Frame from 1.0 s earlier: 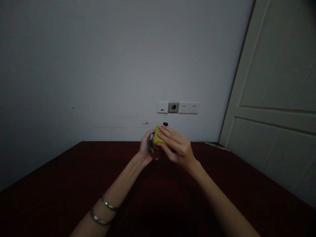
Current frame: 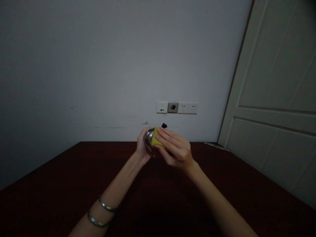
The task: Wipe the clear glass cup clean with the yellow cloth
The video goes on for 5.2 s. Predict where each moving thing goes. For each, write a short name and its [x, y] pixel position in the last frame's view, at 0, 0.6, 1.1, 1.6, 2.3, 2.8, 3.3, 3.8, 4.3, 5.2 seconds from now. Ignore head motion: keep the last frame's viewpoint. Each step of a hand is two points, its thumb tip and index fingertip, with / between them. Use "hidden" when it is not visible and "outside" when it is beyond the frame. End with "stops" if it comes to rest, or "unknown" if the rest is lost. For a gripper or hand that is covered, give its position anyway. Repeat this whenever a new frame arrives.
clear glass cup: [153, 141] [152, 140] [153, 140] [153, 143] [156, 145] [155, 143] [153, 142] [153, 141] [154, 138] [166, 146]
yellow cloth: [157, 138] [156, 141] [159, 138] [154, 139] [160, 143] [157, 138] [157, 136] [156, 135] [167, 145] [176, 146]
left hand: [150, 128]/[157, 131] [149, 129]/[155, 132] [150, 128]/[158, 132] [153, 131]/[159, 138] [156, 132]/[161, 138] unknown
right hand: [157, 147]/[153, 138] [157, 149]/[154, 141] [161, 146]/[156, 136] [156, 147]/[150, 138] [163, 152]/[157, 142] [160, 149]/[153, 136] [160, 146]/[153, 134] [158, 144]/[152, 131] [168, 130]/[164, 125] [171, 132]/[166, 135]

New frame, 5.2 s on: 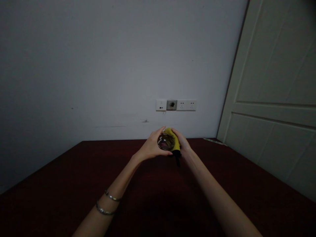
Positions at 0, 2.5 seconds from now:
left hand: [172, 155]/[166, 127] [168, 143]/[160, 128]

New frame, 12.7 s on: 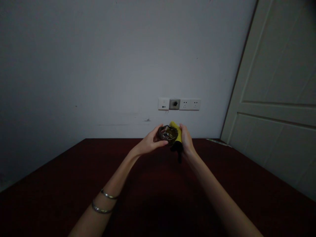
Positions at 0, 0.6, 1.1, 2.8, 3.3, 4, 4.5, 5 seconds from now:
clear glass cup: [168, 134] [166, 134] [167, 132] [160, 128] [161, 131] [161, 133] [165, 136] [201, 145]
yellow cloth: [178, 136] [175, 136] [177, 134] [170, 146] [162, 169] [165, 166] stops
left hand: [168, 144]/[166, 125] [171, 141]/[165, 126] [171, 141]/[163, 127] [165, 134]/[160, 124] [166, 137]/[162, 127] [164, 138]/[161, 127] [168, 144]/[166, 130] [211, 156]/[207, 142]
right hand: [179, 124]/[173, 128] [177, 125]/[172, 129] [179, 123]/[173, 128] [168, 139]/[166, 140] [160, 166]/[158, 165] [166, 142]/[162, 130] [169, 143]/[166, 133] [212, 154]/[207, 141]

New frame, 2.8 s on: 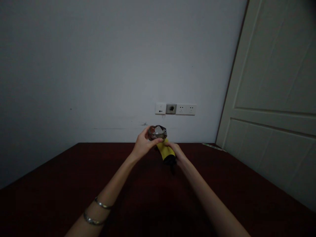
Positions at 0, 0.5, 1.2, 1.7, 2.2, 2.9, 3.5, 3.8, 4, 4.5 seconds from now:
clear glass cup: [157, 133] [158, 136] [158, 138] [162, 141] [197, 150] [206, 170] [206, 174] [206, 175] [206, 175] [206, 178]
yellow cloth: [166, 151] [159, 175] [162, 172] stops
left hand: [162, 139]/[157, 129] [163, 142]/[159, 132] [161, 143]/[158, 132] [165, 149]/[163, 136] [207, 162]/[203, 147] [218, 184]/[208, 166] [217, 190]/[207, 170] [217, 189]/[207, 170] [217, 189]/[206, 170] [196, 175]/[184, 152]
right hand: [165, 144]/[163, 145] [156, 172]/[155, 172] [163, 148]/[159, 136] [166, 149]/[163, 138] [208, 160]/[202, 146] [219, 183]/[211, 167] [218, 188]/[209, 170] [217, 187]/[210, 170] [217, 187]/[209, 170] [215, 165]/[212, 151]

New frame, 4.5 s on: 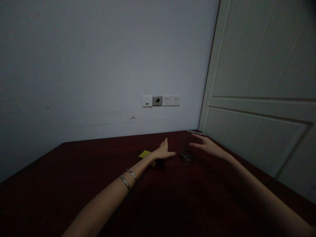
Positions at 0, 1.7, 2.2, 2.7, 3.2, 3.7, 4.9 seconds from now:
clear glass cup: [186, 157] [186, 157] [186, 157] [186, 157] [186, 157] [187, 156] [140, 148]
right hand: [190, 144]/[189, 134] [153, 160]/[154, 156] [153, 160]/[154, 156] [155, 152]/[153, 148] [190, 156]/[192, 136] [195, 166]/[195, 147] [138, 160]/[142, 141]

